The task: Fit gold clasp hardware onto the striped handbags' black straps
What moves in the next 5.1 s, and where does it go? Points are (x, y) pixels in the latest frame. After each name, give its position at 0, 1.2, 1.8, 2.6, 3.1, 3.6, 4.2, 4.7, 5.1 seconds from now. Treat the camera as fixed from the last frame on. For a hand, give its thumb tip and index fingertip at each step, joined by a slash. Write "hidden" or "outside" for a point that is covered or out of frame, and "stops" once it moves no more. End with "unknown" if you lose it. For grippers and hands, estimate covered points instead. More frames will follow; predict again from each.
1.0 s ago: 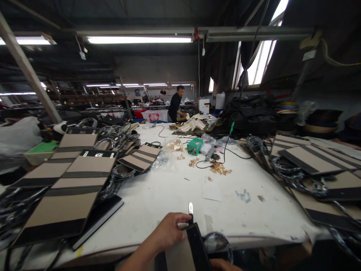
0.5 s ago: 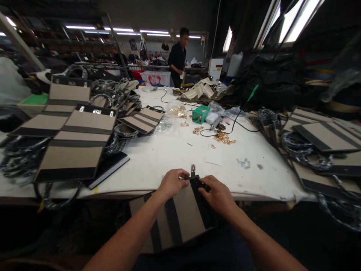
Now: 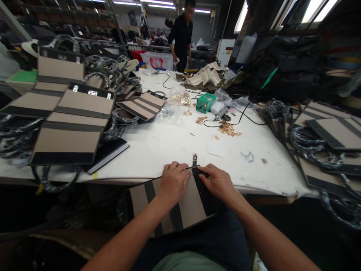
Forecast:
striped handbag with black strap: (172, 203) (162, 197) (171, 199) (168, 197) (166, 200) (168, 202) stops
gray electric screwdriver: (195, 167) hidden (213, 173) hidden hidden (259, 182) (218, 195) stops
small metal clasp plate: hidden hidden hidden hidden (250, 159) (234, 161) (195, 173) stops
left hand: (189, 175)/(192, 173) (195, 191)/(193, 172) (192, 188)/(192, 171) (194, 188)/(194, 171) (194, 188)/(193, 171) (194, 189)/(193, 172) (195, 190)/(193, 172) (192, 184)/(193, 172) (192, 177)/(193, 172)
right hand: (202, 175)/(198, 168) (202, 180)/(194, 171) (219, 170)/(215, 163) (251, 161)/(251, 161) (254, 163)/(251, 162) (236, 165)/(235, 163) (197, 172)/(198, 171) stops

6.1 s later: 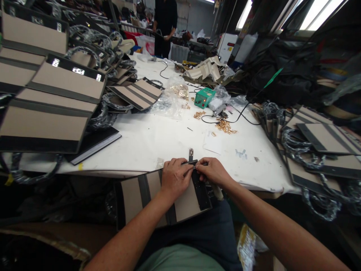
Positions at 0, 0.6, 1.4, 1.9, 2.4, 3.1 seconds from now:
striped handbag with black strap: (164, 196) (165, 196) (166, 194) (167, 198) (172, 197) (177, 189)
gray electric screwdriver: (217, 190) (216, 189) (217, 189) (217, 190) (218, 191) (221, 178)
left hand: (191, 170)/(193, 167) (191, 170)/(192, 168) (192, 169)/(193, 168) (186, 169)/(187, 163) (188, 169)/(181, 170) (186, 168)/(182, 168)
right hand: (197, 168)/(197, 169) (198, 169)/(197, 169) (198, 169)/(197, 169) (196, 170)/(197, 167) (198, 171)/(197, 166) (199, 155)/(199, 157)

